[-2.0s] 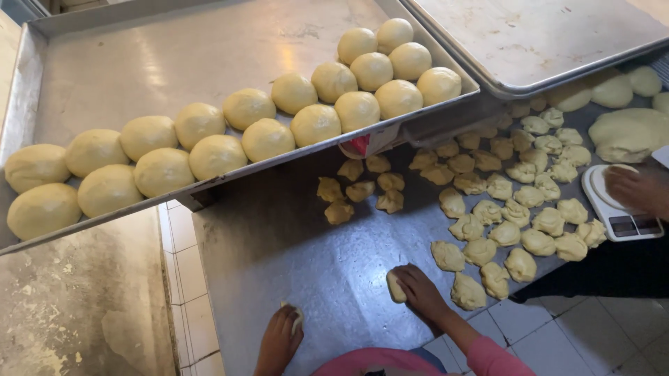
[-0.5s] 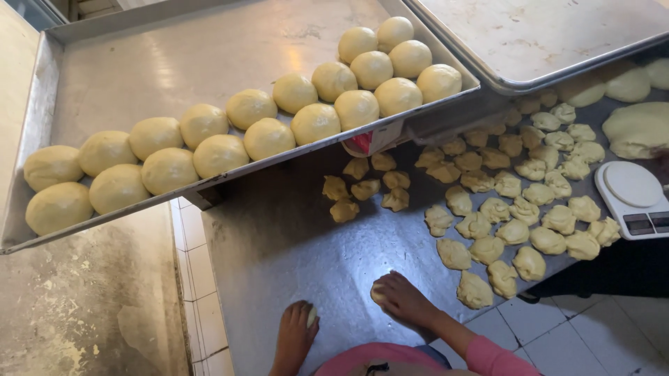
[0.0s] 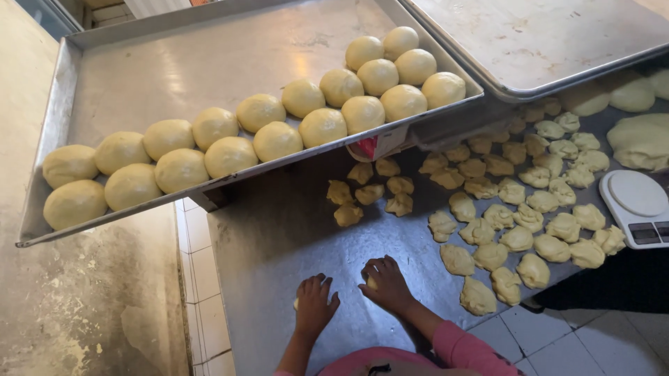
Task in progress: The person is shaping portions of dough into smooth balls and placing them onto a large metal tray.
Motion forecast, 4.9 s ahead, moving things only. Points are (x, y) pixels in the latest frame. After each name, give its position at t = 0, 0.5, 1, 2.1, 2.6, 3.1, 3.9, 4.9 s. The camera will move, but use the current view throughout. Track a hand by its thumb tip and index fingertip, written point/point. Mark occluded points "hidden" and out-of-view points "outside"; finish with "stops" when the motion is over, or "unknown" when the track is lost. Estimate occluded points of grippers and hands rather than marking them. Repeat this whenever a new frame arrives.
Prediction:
smooth dough ball: (305, 301) (311, 327) (304, 309) (306, 324) (296, 287) (313, 311) (314, 313) (303, 287)
smooth dough ball: (374, 280) (382, 308) (389, 281) (367, 307) (375, 261) (357, 292) (366, 295) (372, 264)
left hand: (335, 295)/(329, 279) (340, 337)/(338, 324) (313, 307)/(307, 300) (335, 330)/(333, 325) (308, 282)/(298, 278) (342, 300)/(338, 292) (345, 312)/(344, 302) (317, 281)/(307, 275)
right hand: (361, 288)/(365, 275) (371, 329)/(368, 315) (386, 284)/(385, 272) (357, 318)/(355, 310) (366, 259)/(369, 260) (343, 299)/(341, 290) (350, 309)/(350, 299) (360, 269)/(364, 261)

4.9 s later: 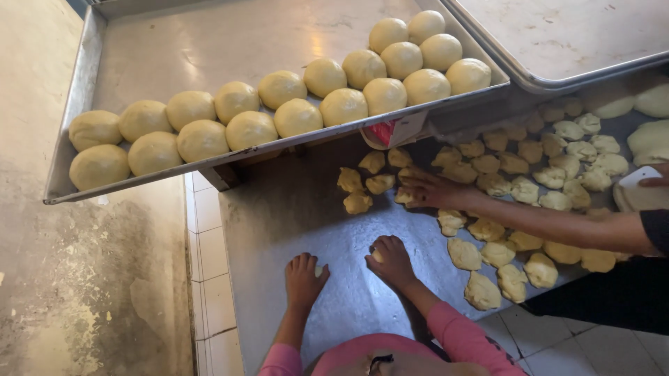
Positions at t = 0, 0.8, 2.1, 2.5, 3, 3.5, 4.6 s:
smooth dough ball: (310, 272) (307, 279) (312, 275) (328, 305) (306, 290) (321, 271) (313, 296)
smooth dough ball: (380, 254) (386, 266) (375, 258) (389, 296) (396, 272) (382, 257) (388, 288)
left hand: (325, 266)/(315, 260) (319, 279)/(309, 267) (326, 275)/(317, 263) (346, 311)/(343, 303) (319, 292)/(313, 278) (341, 276)/(338, 263) (325, 306)/(321, 287)
right hand: (368, 258)/(373, 250) (380, 271)/(379, 257) (364, 266)/(370, 250) (372, 313)/(374, 302) (390, 283)/(390, 266) (368, 261)/(371, 253) (383, 297)/(379, 292)

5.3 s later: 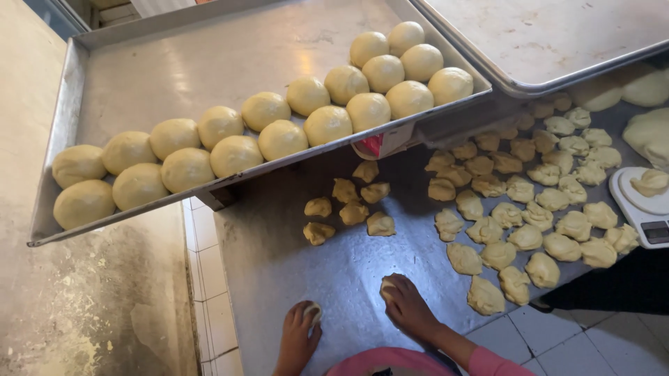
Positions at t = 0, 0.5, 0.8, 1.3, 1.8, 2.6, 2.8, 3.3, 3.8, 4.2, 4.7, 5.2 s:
smooth dough ball: (309, 313) (303, 276) (304, 310) (299, 274) (318, 297) (317, 294) (304, 286) (326, 287) (315, 295) (308, 275) (316, 284) (309, 290)
smooth dough ball: (390, 289) (379, 255) (389, 287) (386, 253) (373, 281) (372, 279) (384, 260) (376, 273) (395, 279) (386, 252) (376, 270) (386, 275)
left hand: (318, 327)/(318, 309) (319, 273)/(311, 262) (318, 330)/(314, 312) (315, 271)/(306, 262) (351, 300)/(349, 293) (344, 289)/(341, 280) (318, 282)/(305, 271) (354, 283)/(348, 272) (334, 308)/(326, 292) (325, 269)/(312, 261) (344, 278)/(340, 270) (329, 297)/(322, 284)
right hand: (388, 303)/(383, 293) (367, 260)/(372, 253) (386, 305)/(384, 291) (373, 257)/(380, 245) (353, 297)/(350, 284) (356, 284)/(356, 278) (371, 266)/(378, 255) (361, 279)/(361, 272) (388, 297)/(387, 284) (372, 258)/(378, 245) (359, 274)/(363, 265) (373, 290)/(376, 276)

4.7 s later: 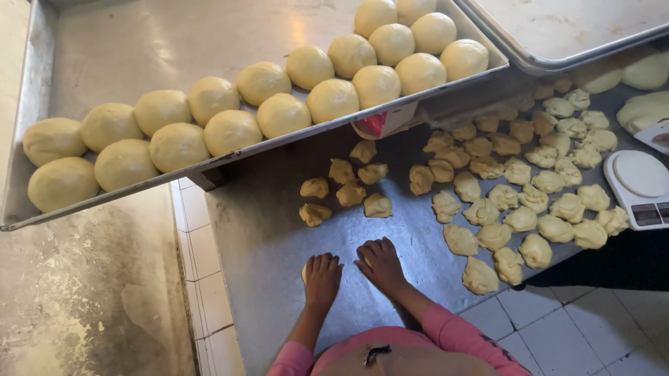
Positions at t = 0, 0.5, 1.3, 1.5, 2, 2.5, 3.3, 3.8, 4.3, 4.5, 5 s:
smooth dough ball: (313, 272) (305, 278) (311, 271) (313, 273) (309, 271) (322, 264) (298, 249) (310, 265) (312, 277) (296, 251) (298, 262)
smooth dough ball: (373, 257) (384, 263) (392, 258) (393, 256) (388, 254) (386, 261) (390, 229) (378, 252) (374, 267) (380, 231) (383, 244)
left hand: (341, 265)/(336, 258) (325, 284)/(319, 272) (320, 277)/(319, 265) (324, 278)/(319, 267) (321, 279)/(318, 265) (337, 262)/(331, 253) (319, 248)/(309, 237) (327, 264)/(320, 255) (339, 275)/(328, 266) (318, 248)/(307, 240) (298, 278)/(307, 256)
right hand: (356, 262)/(360, 252) (370, 277)/(373, 263) (390, 265)/(388, 255) (390, 262)/(388, 253) (389, 263)/(384, 249) (371, 266)/(375, 253) (378, 236)/(384, 225) (364, 256)/(368, 250) (352, 273)/(356, 264) (363, 238)/(371, 230) (380, 257)/(376, 238)

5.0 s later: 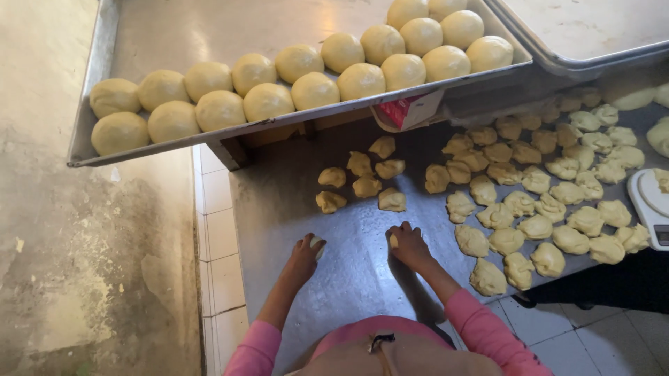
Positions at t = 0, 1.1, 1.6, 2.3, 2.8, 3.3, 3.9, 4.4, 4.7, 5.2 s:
smooth dough ball: (315, 247) (340, 33) stops
smooth dough ball: (397, 240) (375, 27) stops
small dough portion: (330, 202) (330, 202) (330, 202) (330, 202) (335, 198) (321, 288) (327, 273) (331, 268) (331, 266) (333, 263)
small dough portion: (392, 200) (392, 200) (392, 200) (392, 200) (392, 196) (410, 271) (390, 260) (387, 254) (390, 253) (396, 262)
left hand: (313, 262)/(324, 242) (351, 30)/(341, 18) (349, 5)/(345, 19) (403, 241)/(408, 237) (338, 205)/(343, 193) (320, 299)/(328, 274) (358, 267)/(354, 252) (360, 264)/(358, 246) (360, 261)/(358, 246) (357, 254)/(357, 239)
right hand: (394, 251)/(391, 232) (371, 38)/(367, 12) (352, 11)/(368, 19) (390, 188)/(386, 174) (388, 204)/(391, 187) (422, 282)/(411, 263) (370, 262)/(372, 244) (368, 257)/(366, 234) (369, 255)/(370, 232) (368, 208)/(372, 186)

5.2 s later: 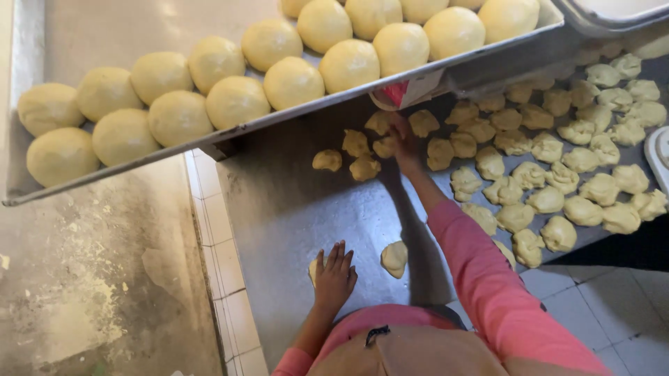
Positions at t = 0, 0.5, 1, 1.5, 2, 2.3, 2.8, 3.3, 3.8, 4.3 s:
small dough portion: (322, 272) (321, 260) (315, 266) (314, 263) (314, 266) (314, 265) (307, 268) (304, 266) (312, 279) (315, 260)
small dough portion: (394, 258) (394, 258) (394, 258) (394, 258) (394, 258) (394, 258) (394, 258) (394, 258) (392, 264) (379, 229)
small dough portion: (385, 146) (385, 146) (385, 148) (385, 150) (321, 164) (267, 196) stops
small dough portion: (378, 123) (377, 124) (376, 125) (375, 125) (308, 151) (250, 185) (244, 192) stops
small dough portion: (355, 143) (355, 143) (355, 143) (355, 143) (355, 143) (355, 143) (348, 139) (263, 147) (260, 164) (260, 164)
small dough portion: (365, 168) (365, 168) (365, 168) (365, 168) (365, 168) (365, 168) (356, 169) (274, 160) (282, 175) (282, 175)
left hand: (349, 260)/(347, 244) (344, 259)/(342, 244) (345, 266)/(344, 250) (346, 265)/(344, 249) (345, 261)/(346, 247) (346, 263)/(345, 247) (339, 264)/(339, 250) (338, 266)/(338, 251) (330, 296)/(320, 268) (338, 262)/(329, 247)
right hand: (359, 210)/(362, 184) (363, 138)/(368, 115) (367, 141)/(368, 118) (375, 126)/(375, 123) (312, 157)/(311, 145) (261, 193)/(253, 169) (346, 156)/(341, 140) (280, 173)/(259, 156) (377, 258)/(371, 238) (364, 244)/(367, 233)

